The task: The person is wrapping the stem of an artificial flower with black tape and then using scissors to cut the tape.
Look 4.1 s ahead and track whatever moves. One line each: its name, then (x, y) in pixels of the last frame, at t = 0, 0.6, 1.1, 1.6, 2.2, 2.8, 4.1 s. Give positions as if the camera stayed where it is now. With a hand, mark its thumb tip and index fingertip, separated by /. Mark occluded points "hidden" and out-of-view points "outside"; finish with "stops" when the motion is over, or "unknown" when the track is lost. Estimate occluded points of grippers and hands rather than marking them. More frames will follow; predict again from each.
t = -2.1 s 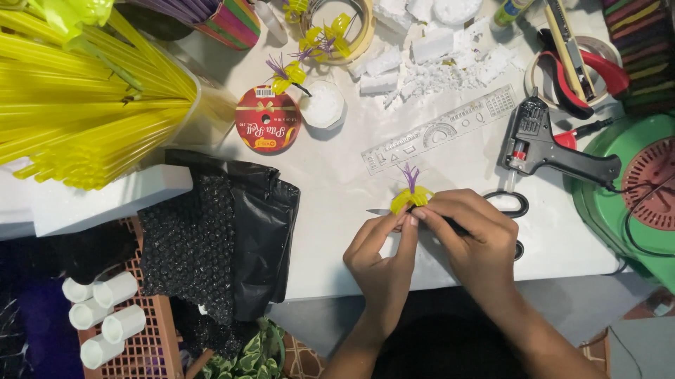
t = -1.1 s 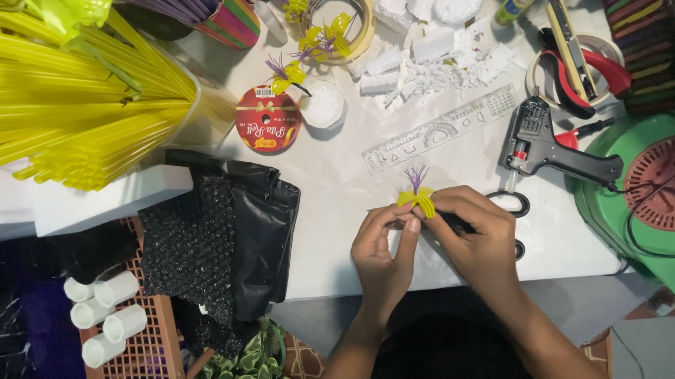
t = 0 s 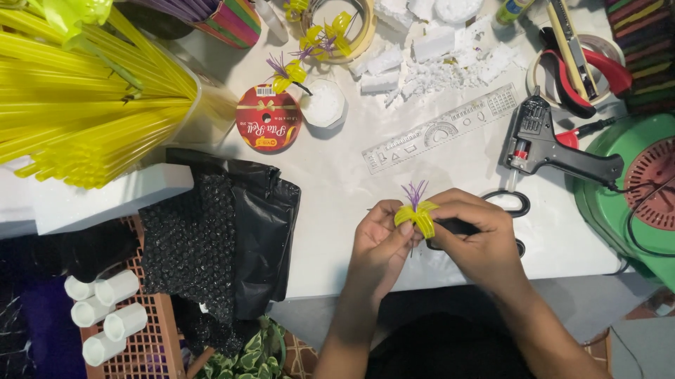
left hand: (409, 226)/(405, 212) (411, 229)/(406, 215) (406, 225)/(406, 216) (409, 227)/(403, 214) (396, 222)/(405, 214) (403, 220)/(404, 208) (406, 224)/(408, 215)
right hand: (416, 225)/(418, 222) (415, 221)/(416, 218) (417, 213)/(419, 207) (417, 218)/(420, 209) (417, 217)/(414, 215) (417, 215)/(418, 208) (418, 219)/(412, 213)

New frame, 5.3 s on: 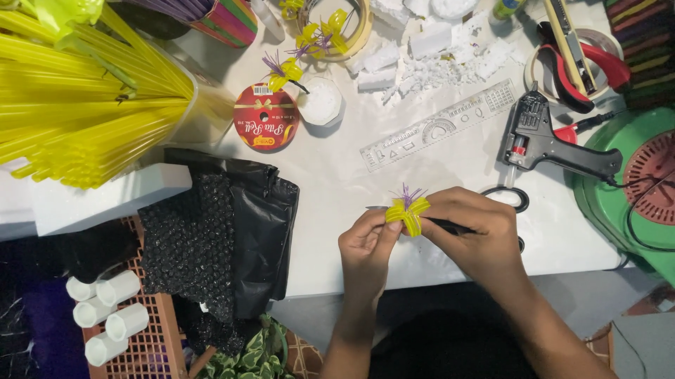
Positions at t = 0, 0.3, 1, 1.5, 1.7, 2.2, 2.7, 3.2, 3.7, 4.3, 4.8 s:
yellow artificial flower with purple stamens: (407, 214) (404, 212) (409, 226) (405, 229) (406, 229) (418, 231) (421, 208) (429, 206) (431, 203) (439, 195) (455, 188)
roll of black tape: (447, 226) (447, 232) (445, 246) (440, 239) (444, 238) (437, 220) (418, 204) (418, 204) (418, 204) (418, 204) (425, 209)
left hand: (397, 218)/(404, 215) (394, 218)/(407, 212) (400, 232)/(399, 216) (398, 232)/(385, 212) (397, 234)/(382, 213) (411, 234)/(383, 216) (412, 213)/(381, 223) (421, 212)/(384, 217) (424, 211)/(398, 208) (432, 209)/(416, 232) (444, 220)/(434, 191)
right hand: (408, 216)/(410, 213) (407, 216)/(410, 212) (410, 227)/(414, 225) (403, 239)/(405, 223) (403, 237)/(404, 220) (410, 238)/(422, 196) (418, 220)/(428, 211) (427, 214)/(423, 212) (433, 210)/(427, 207) (448, 201)/(437, 201) (461, 194)/(450, 201)

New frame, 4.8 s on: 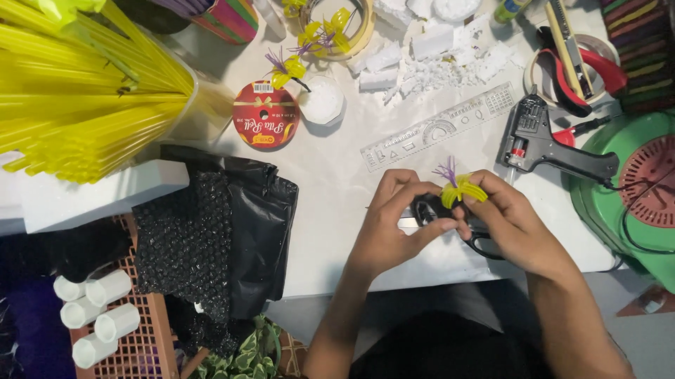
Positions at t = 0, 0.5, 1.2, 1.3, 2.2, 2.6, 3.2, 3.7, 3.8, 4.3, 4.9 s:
yellow artificial flower with purple stamens: (460, 191) (458, 185) (443, 184) (439, 186) (421, 192) (421, 190) (415, 191) (410, 197) (412, 196) (418, 195) (409, 196)
roll of black tape: (430, 211) (420, 209) (419, 216) (418, 217) (407, 224) (408, 224) (406, 223) (406, 226) (406, 227) (407, 227) (401, 232)
left hand: (450, 222)/(440, 193) (441, 208)/(431, 196) (439, 209)/(437, 208) (439, 211)/(438, 210) (424, 220)/(414, 211) (424, 221)/(415, 212) (422, 217)/(412, 208) (421, 220)/(413, 213) (422, 222)/(414, 214) (425, 220)/(414, 210) (422, 234)/(410, 220)
right hand: (465, 197)/(455, 203) (467, 192)/(451, 195) (453, 194)/(445, 186) (450, 195)/(445, 188) (443, 215)/(431, 218) (440, 222)/(431, 213) (433, 218)/(424, 214) (422, 207)/(415, 216) (422, 206)/(413, 210) (429, 202)/(426, 196) (421, 202)/(422, 198)

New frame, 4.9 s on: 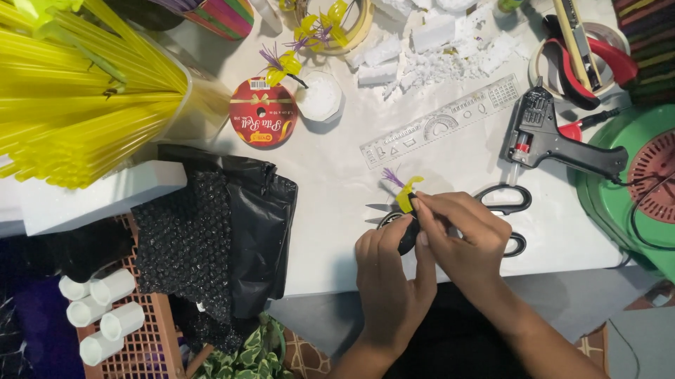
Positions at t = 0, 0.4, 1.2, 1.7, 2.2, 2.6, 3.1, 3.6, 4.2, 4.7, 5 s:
yellow artificial flower with purple stamens: (407, 195) (397, 200) (393, 203) (384, 215) (376, 225) (375, 234) (371, 237) (371, 235) (372, 208) (369, 201) (372, 199)
roll of black tape: (399, 232) (401, 240) (400, 240) (383, 233) (370, 228) (385, 217) (395, 206) (389, 203) (376, 185) stops
left hand: (420, 234)/(407, 220) (414, 237)/(402, 223) (415, 239)/(397, 223) (399, 217)/(399, 191) (399, 211)/(399, 191) (400, 201)/(400, 198) (404, 178)/(412, 171) (399, 203)/(397, 198) (362, 223)/(373, 211) (357, 205)/(367, 204) (362, 216)/(368, 204)
right hand: (419, 201)/(420, 197) (416, 213)/(411, 200) (416, 234)/(411, 218) (416, 233)/(414, 230) (410, 226)/(410, 225) (405, 228)/(405, 236) (406, 237)/(401, 245) (410, 243)/(409, 248) (413, 223)/(397, 213) (407, 221)/(410, 230) (394, 225)/(401, 214)

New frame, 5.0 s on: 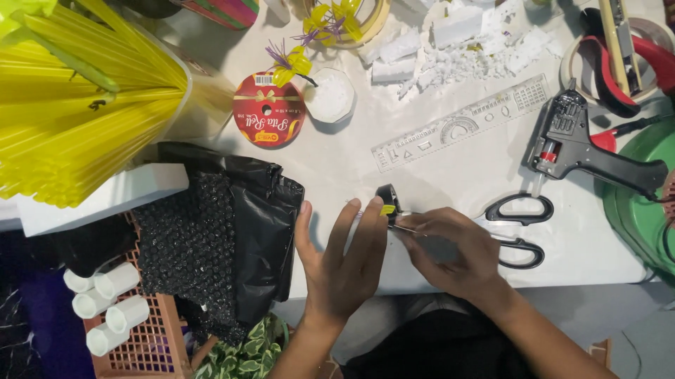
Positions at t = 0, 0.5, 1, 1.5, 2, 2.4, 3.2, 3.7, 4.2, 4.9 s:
yellow artificial flower with purple stamens: (385, 212) (379, 220) (393, 225) (400, 231) (408, 221) (406, 215) (399, 224) (404, 229) (405, 223) (406, 217)
roll of black tape: (387, 202) (388, 214) (425, 226) (437, 243) (444, 236) (440, 240) (445, 236) (446, 235) (442, 245) (436, 234)
left hand: (374, 231)/(381, 217) (375, 234)/(375, 232) (389, 237)/(391, 234) (397, 248)/(402, 244) (411, 240)/(412, 241) (409, 239)/(414, 232) (400, 243)/(413, 228) (405, 236)/(411, 239) (398, 230)/(412, 225) (409, 219)/(411, 217)
right hand: (407, 239)/(416, 229) (380, 246)/(398, 205) (405, 242)/(407, 233) (415, 259)/(419, 237) (429, 232)/(427, 226) (416, 246)/(424, 220) (423, 230)/(421, 227) (424, 236)/(423, 233) (419, 251)/(424, 225) (424, 251)/(436, 218)

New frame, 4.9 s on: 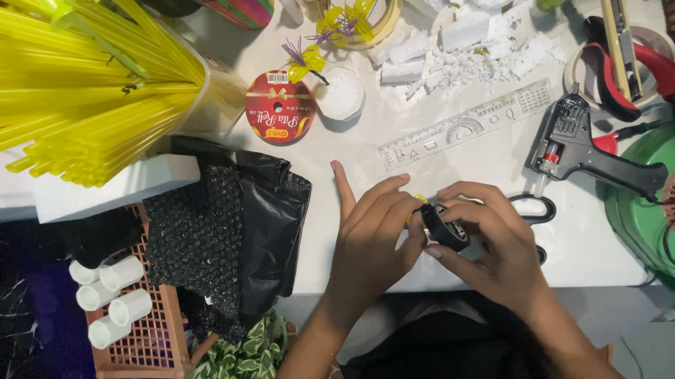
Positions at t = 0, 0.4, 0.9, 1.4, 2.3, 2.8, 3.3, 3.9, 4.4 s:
yellow artificial flower with purple stamens: (416, 211) (418, 217) (417, 225) (432, 233) (434, 247) (429, 236) (429, 219) (430, 212) (431, 207)
roll of black tape: (445, 226) (452, 222) (446, 221) (456, 205) (455, 214) (450, 203) (456, 206) (460, 215) (447, 232)
left hand: (419, 212)/(420, 211) (416, 216)/(422, 210) (413, 219)/(422, 196) (429, 231)/(433, 211) (422, 237)/(433, 237) (426, 234)/(438, 215) (434, 229)/(434, 238) (447, 235)/(453, 220) (426, 216)/(439, 212)
right hand: (432, 246)/(444, 213) (456, 234)/(454, 212) (453, 247)/(434, 198) (450, 227)/(441, 185) (449, 205)/(425, 194) (441, 198)/(424, 182) (451, 203)/(437, 186) (458, 210)/(439, 200) (447, 202)/(419, 206)

